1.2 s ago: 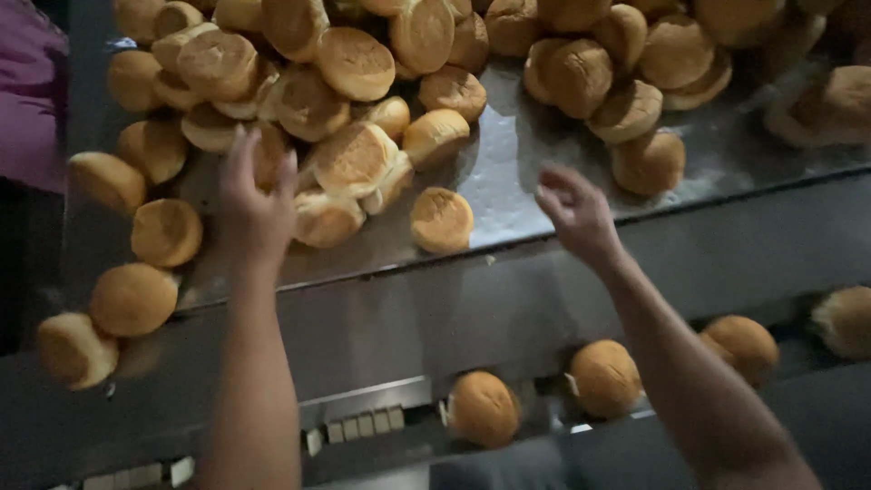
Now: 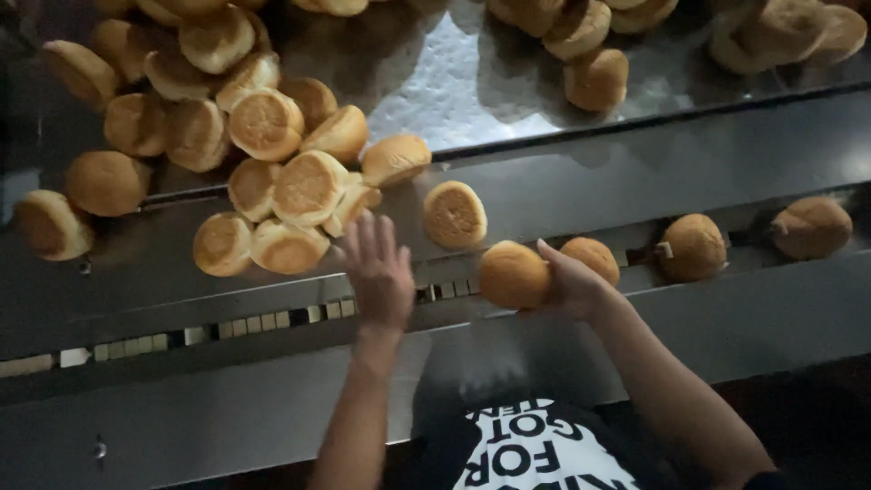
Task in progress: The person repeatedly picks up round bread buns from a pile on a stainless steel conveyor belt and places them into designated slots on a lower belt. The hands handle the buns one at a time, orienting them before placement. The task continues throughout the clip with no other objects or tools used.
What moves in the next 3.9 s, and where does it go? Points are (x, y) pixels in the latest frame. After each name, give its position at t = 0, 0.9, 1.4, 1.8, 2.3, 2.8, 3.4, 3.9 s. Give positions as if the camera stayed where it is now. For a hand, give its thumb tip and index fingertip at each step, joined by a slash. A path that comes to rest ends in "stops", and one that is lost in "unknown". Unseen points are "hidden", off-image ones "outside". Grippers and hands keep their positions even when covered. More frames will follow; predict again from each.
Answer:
round golden bun: (514, 275) outside outside outside outside outside outside hidden
golden bun with torn edge: (455, 215) (423, 279) (474, 307) (510, 348) (516, 388) stops
round golden bun: (396, 159) (422, 216) (518, 263) (560, 275) (604, 299) outside stops
round golden bun: hidden hidden (593, 297) outside stops
round golden bun: (288, 246) (288, 246) (288, 246) (288, 246) (288, 246) (549, 220) (568, 283) (636, 272)
round golden bun: (225, 244) (225, 244) (225, 244) (225, 244) (449, 304) (447, 278) (431, 306) (391, 317)
round golden bun: (309, 188) (309, 188) (309, 188) (309, 188) (309, 188) (309, 188) (309, 188) (527, 207)
left hand: (404, 249)/(385, 217) (414, 303)/(385, 254) (442, 310)/(448, 312) (488, 351)/(488, 342) (482, 334)/(452, 306) (457, 292)/(439, 265) (422, 316)/(407, 293) (382, 325)/(363, 301)
right hand: (540, 239)/(522, 266) (462, 261)/(448, 217) (573, 259)/(579, 237) (565, 293)/(553, 253) (536, 301)/(536, 263) (567, 237)/(559, 235) (582, 263)/(587, 243) (516, 234)/(510, 221)

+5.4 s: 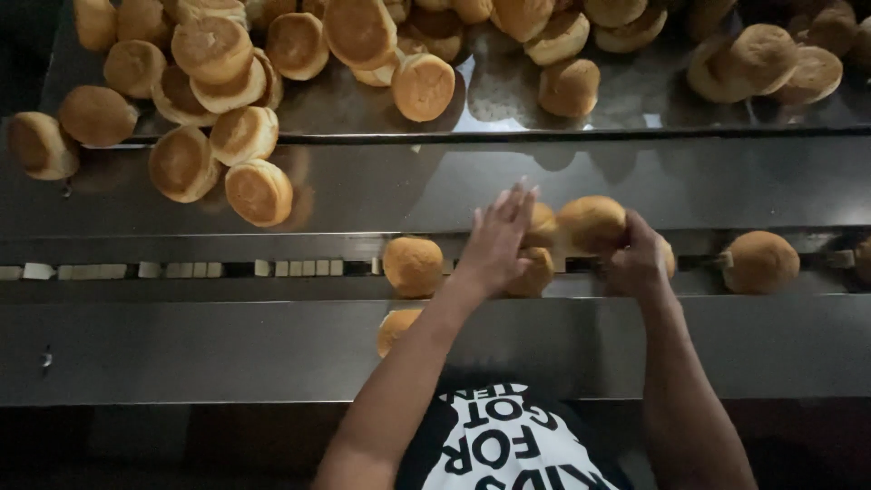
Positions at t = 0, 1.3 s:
round golden bun: (592, 225) (462, 255)
round golden bun: (536, 225) (318, 259)
left hand: (526, 261)/(538, 187) (354, 261)/(347, 242)
right hand: (596, 243)/(610, 218) (513, 260)/(506, 231)

